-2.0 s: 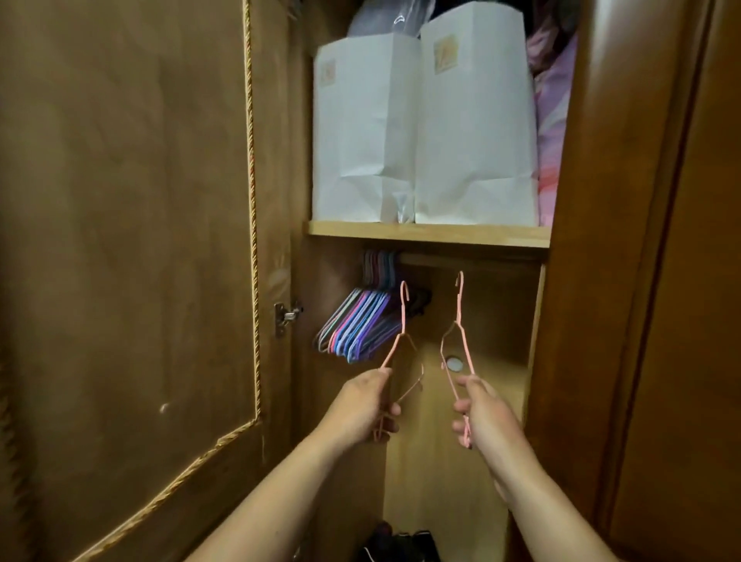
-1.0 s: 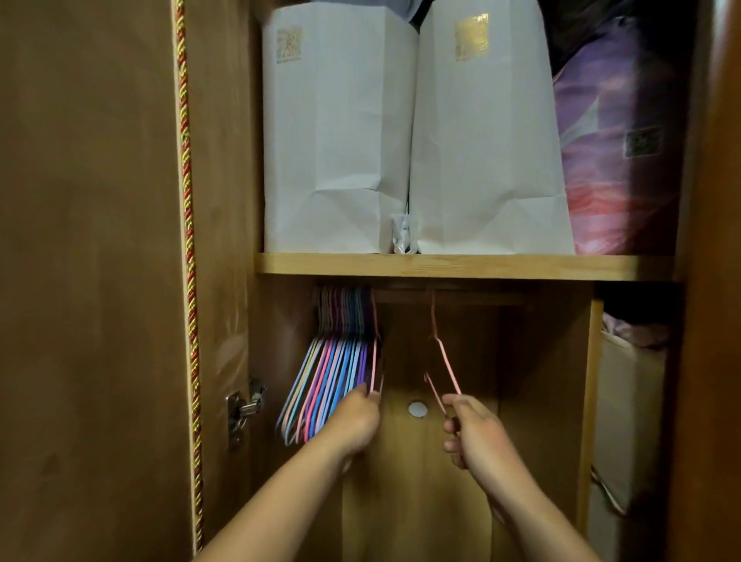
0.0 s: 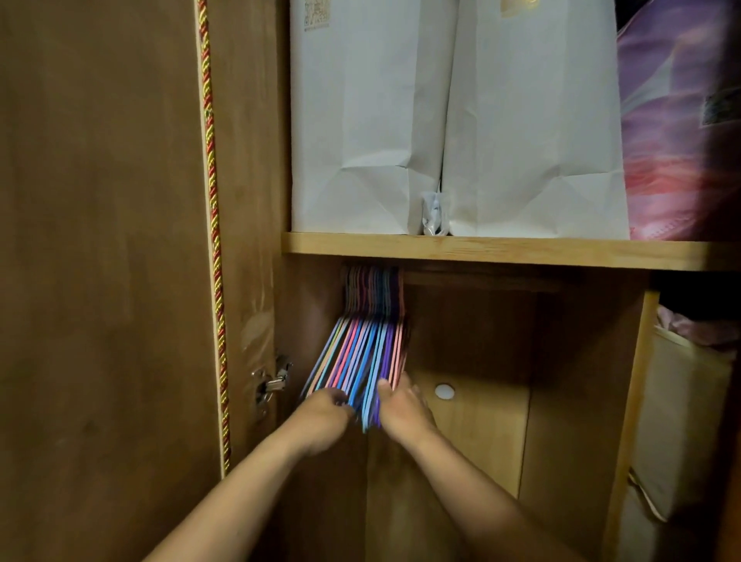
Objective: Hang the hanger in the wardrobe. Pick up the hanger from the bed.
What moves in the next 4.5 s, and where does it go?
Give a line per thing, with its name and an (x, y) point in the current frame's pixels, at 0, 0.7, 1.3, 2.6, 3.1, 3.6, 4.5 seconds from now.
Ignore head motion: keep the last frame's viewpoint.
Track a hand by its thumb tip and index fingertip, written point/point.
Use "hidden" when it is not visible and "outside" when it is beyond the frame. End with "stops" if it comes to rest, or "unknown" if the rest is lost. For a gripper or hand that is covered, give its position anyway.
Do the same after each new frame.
pink hanger: (401, 353) (422, 428) hidden hidden hidden hidden hidden
left hand: (351, 407)/(347, 397) outside unknown
right hand: (385, 379)/(396, 372) outside unknown

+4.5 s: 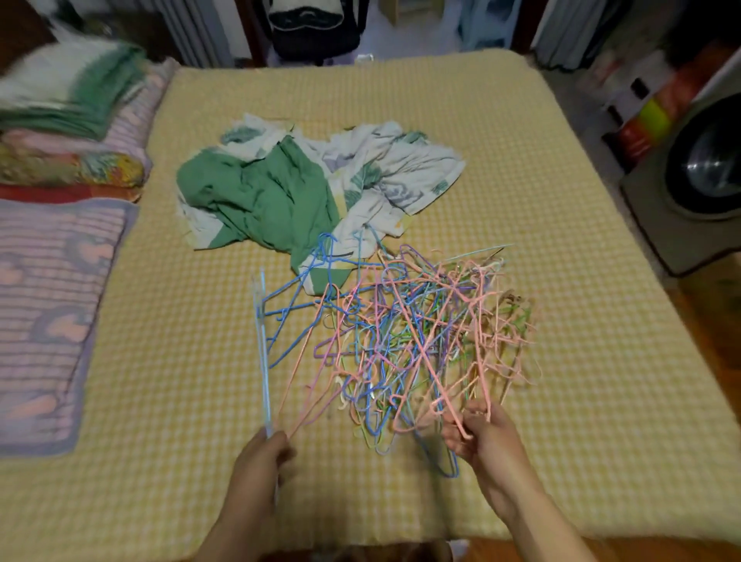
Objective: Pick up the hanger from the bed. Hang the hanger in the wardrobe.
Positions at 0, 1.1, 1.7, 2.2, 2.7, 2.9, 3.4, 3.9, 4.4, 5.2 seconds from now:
light blue hanger: (263, 365) (377, 250) (442, 262) (365, 255) outside outside hidden hidden hidden hidden
pink hanger: (446, 342) (596, 472) (673, 447) (642, 452) outside outside hidden hidden hidden hidden
left hand: (292, 436)/(292, 437) (371, 296)/(369, 282) (434, 306)/(427, 323) (352, 323)/(358, 325) outside outside unknown
right hand: (466, 420)/(466, 406) outside/(728, 552) outside (638, 526)/(665, 515) outside outside unknown

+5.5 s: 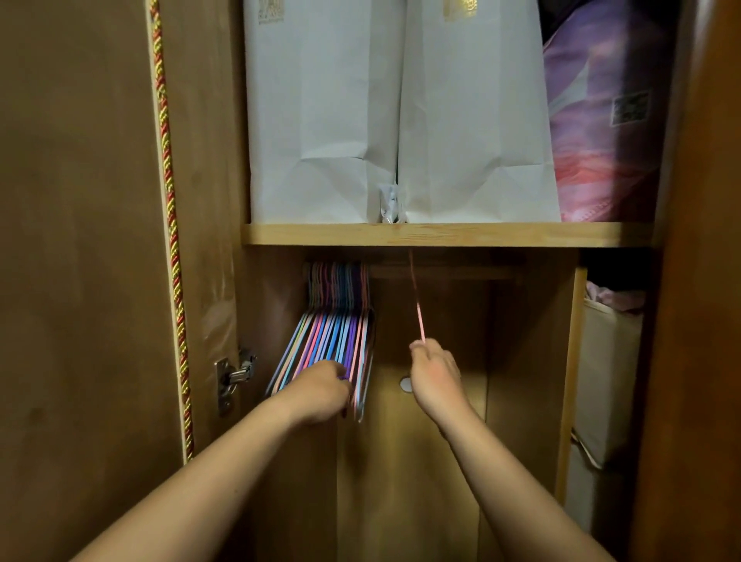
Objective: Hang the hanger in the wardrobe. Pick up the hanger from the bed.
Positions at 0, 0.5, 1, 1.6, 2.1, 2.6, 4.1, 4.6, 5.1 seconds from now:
pink hanger: (420, 324) (369, 346) (376, 343) hidden hidden hidden hidden hidden hidden
left hand: (348, 378)/(346, 365) (324, 392)/(321, 373) (308, 439)/(312, 421) unknown
right hand: (423, 339)/(412, 340) (356, 357)/(363, 363) (344, 404)/(349, 390) unknown

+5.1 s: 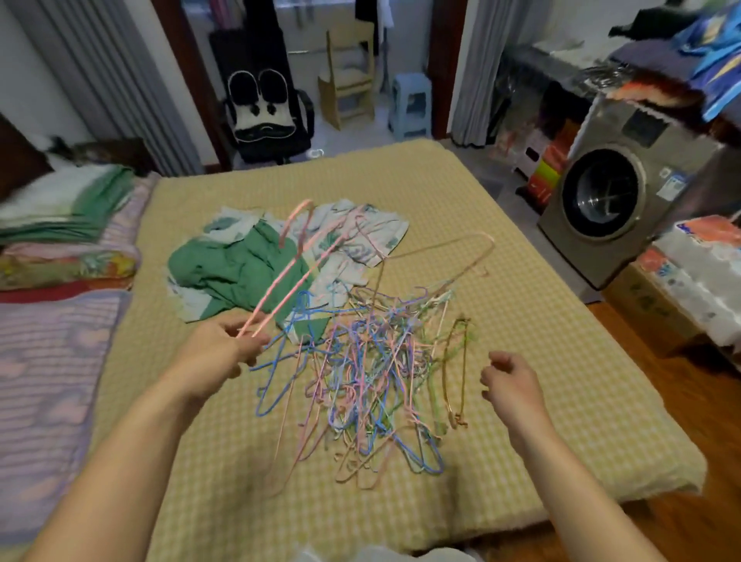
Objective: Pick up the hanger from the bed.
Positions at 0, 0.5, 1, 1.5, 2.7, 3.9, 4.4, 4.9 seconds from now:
pink hanger: (295, 278) (162, 255) (223, 446) (239, 467) (305, 398) outside outside hidden
thin pale pink hanger: hidden (384, 428) (384, 428) (384, 428) (449, 371) outside outside hidden
thin peach wire hanger: (423, 261) (233, 281) (233, 281) (233, 281) (233, 281) hidden hidden hidden
left hand: (263, 346)/(271, 321) (154, 351)/(162, 341) (237, 501)/(243, 461) (251, 499)/(259, 485) (308, 449)/(319, 438) outside outside unknown
right hand: (483, 373)/(483, 357) (405, 337)/(403, 326) (419, 416)/(415, 422) (429, 440)/(440, 432) (527, 375)/(514, 380) outside outside unknown

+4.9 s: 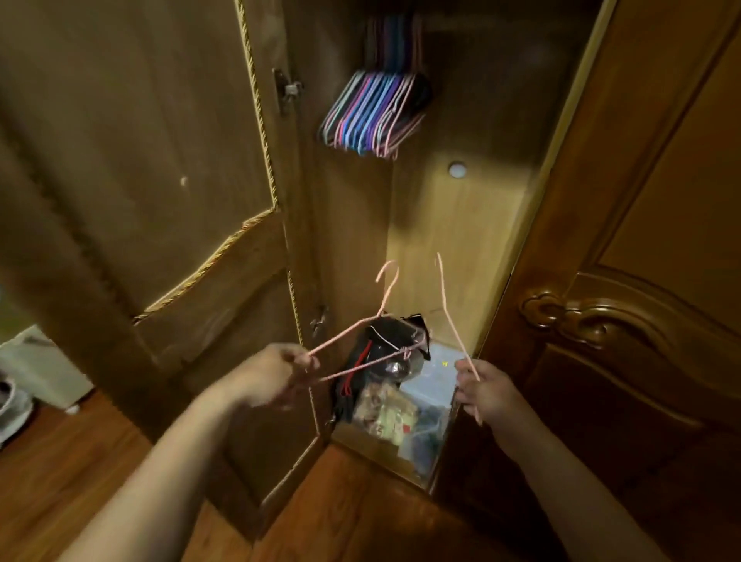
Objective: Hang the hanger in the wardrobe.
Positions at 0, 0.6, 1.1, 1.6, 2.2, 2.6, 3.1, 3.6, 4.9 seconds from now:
pink hanger: (368, 345) (392, 317) (388, 342) (372, 385) (406, 178) (423, 101) (410, 88) (398, 81) hidden
thin pale pink hanger: (449, 336) (406, 333) (395, 349) (396, 383) (463, 180) (480, 125) (465, 99) (442, 69) hidden
left hand: (305, 360)/(315, 370) (318, 235)/(313, 229) (417, 393)/(426, 385) (363, 421)/(379, 421) (380, 192)/(388, 199) (405, 122)/(410, 130) (408, 100)/(408, 109) (390, 106)/(392, 94) (172, 479)/(195, 463)
right hand: (462, 381)/(453, 371) (464, 377)/(460, 395) (402, 408)/(387, 404) (412, 437)/(406, 433) (472, 214)/(462, 217) (481, 159)/(472, 160) (467, 129)/(459, 135) (442, 90)/(435, 102) (223, 404)/(210, 417)

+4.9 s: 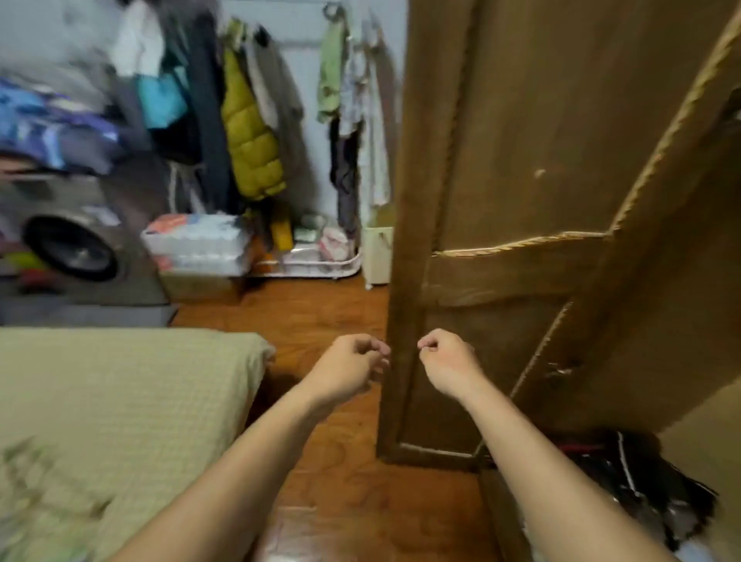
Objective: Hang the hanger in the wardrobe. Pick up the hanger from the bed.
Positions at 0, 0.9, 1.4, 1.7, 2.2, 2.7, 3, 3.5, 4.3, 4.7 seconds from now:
left hand: (373, 357)/(388, 362) outside outside outside outside outside outside outside outside outside
right hand: (429, 347)/(416, 347) outside outside outside outside outside outside outside outside outside

